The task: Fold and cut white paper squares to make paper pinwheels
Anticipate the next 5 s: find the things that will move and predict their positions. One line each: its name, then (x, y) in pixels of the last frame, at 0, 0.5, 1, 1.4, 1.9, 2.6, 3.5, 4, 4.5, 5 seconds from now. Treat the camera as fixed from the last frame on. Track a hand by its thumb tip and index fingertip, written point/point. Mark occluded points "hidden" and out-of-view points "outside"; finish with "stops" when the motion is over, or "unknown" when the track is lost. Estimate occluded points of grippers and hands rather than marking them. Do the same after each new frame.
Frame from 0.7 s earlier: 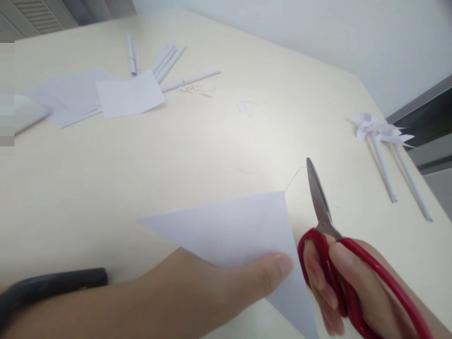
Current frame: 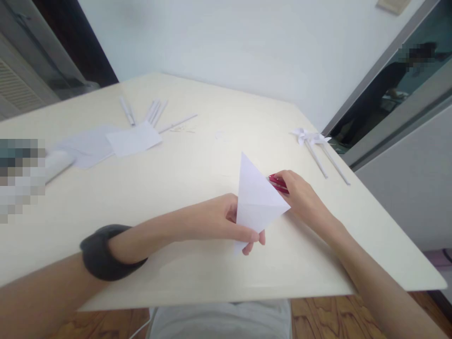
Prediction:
folded white paper triangle: (257, 201) (242, 189) (250, 185) (250, 185) (257, 185) (241, 192) (244, 186) (248, 206) (256, 204) (257, 202)
left hand: (257, 243)/(263, 250) (240, 215)/(244, 211) (251, 214)/(247, 170) (253, 205)/(249, 176) (258, 181)/(261, 179) (248, 180)/(255, 175) (251, 189)/(257, 179) (257, 199)/(258, 188) (252, 210)/(242, 213) (250, 217)/(240, 213)
right hand: (275, 191)/(271, 184) (258, 186)/(266, 198) (258, 185)/(272, 195) (270, 170)/(270, 195) (260, 182)/(253, 179) (263, 191)/(244, 184) (266, 203)/(241, 183) (248, 209)/(248, 202) (254, 207)/(257, 211) (256, 204)/(261, 210)

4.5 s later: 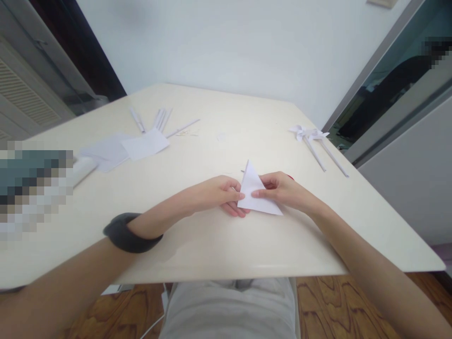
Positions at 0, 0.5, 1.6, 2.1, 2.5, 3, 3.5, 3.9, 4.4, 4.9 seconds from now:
folded white paper triangle: (254, 193) (256, 192) (232, 185) (244, 211) (251, 230) (249, 229) (247, 227) (244, 215) (243, 230) (243, 216)
left hand: (251, 198)/(243, 202) (250, 204)/(241, 201) (228, 194)/(223, 195) (231, 215)/(227, 219) unknown
right hand: (253, 195)/(256, 200) (254, 193)/(259, 199) (253, 196)/(256, 208) (251, 209)/(250, 213) (241, 227)/(245, 226) (244, 210)/(251, 226) (248, 202)/(248, 216) (251, 192)/(259, 208) (250, 194)/(258, 214) (251, 207)/(260, 213)

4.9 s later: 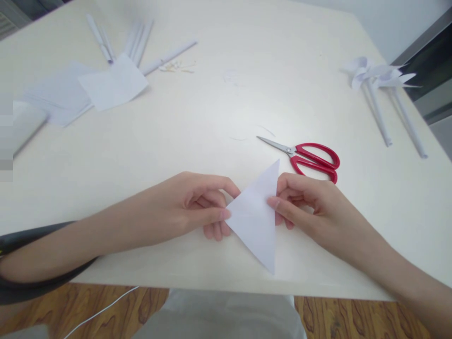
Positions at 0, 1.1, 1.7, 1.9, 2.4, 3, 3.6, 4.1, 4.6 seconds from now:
folded white paper triangle: (257, 215) (228, 209) (246, 181) (245, 181) (248, 175) stops
left hand: (234, 213)/(242, 212) (218, 186)/(235, 170) (216, 212)/(250, 203) (213, 213)/(245, 206) (204, 219)/(239, 202) (204, 220)/(234, 205) (203, 229)/(234, 209) (200, 233)/(231, 210) (200, 229)/(235, 209)
right hand: (270, 200)/(283, 214) (271, 212)/(247, 205) (275, 210)/(253, 205) (277, 210)/(248, 207) (272, 208)/(252, 201) (275, 206)/(254, 203) (271, 213)/(249, 200) stops

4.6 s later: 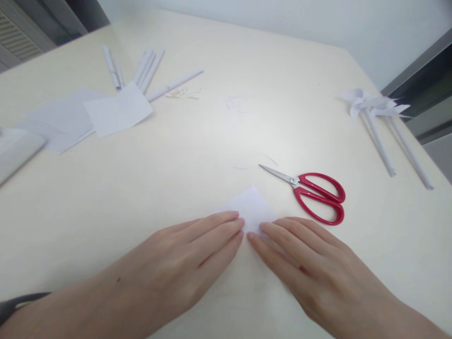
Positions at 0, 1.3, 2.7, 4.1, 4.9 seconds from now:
left hand: (198, 272)/(237, 249) (198, 271)/(236, 248) (196, 272)/(234, 248) (210, 255)/(245, 243) (208, 267)/(221, 256)
right hand: (279, 259)/(254, 244) (280, 256)/(257, 243) (280, 257)/(259, 245) (309, 252)/(288, 245) (285, 254)/(265, 251)

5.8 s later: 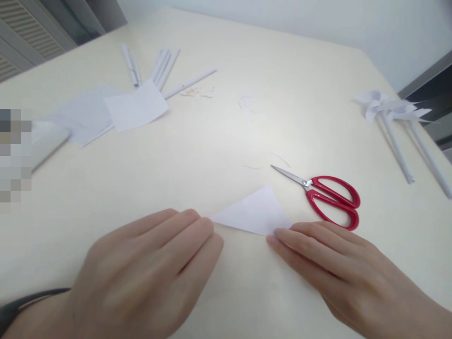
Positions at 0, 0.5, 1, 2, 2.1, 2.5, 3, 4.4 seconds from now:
folded white paper triangle: (258, 214) (257, 214) (275, 255) (269, 273) (269, 273) (271, 284) (278, 288) (272, 307)
left hand: (202, 255)/(219, 247) (213, 276)/(243, 247) (228, 289)/(257, 261) unknown
right hand: (303, 258)/(277, 252) (309, 267)/(277, 257) (309, 269)/(272, 249) (289, 262)/(291, 250) (290, 262)/(287, 251) (290, 257)/(289, 249) (294, 255)/(292, 252) (281, 288)/(318, 313)

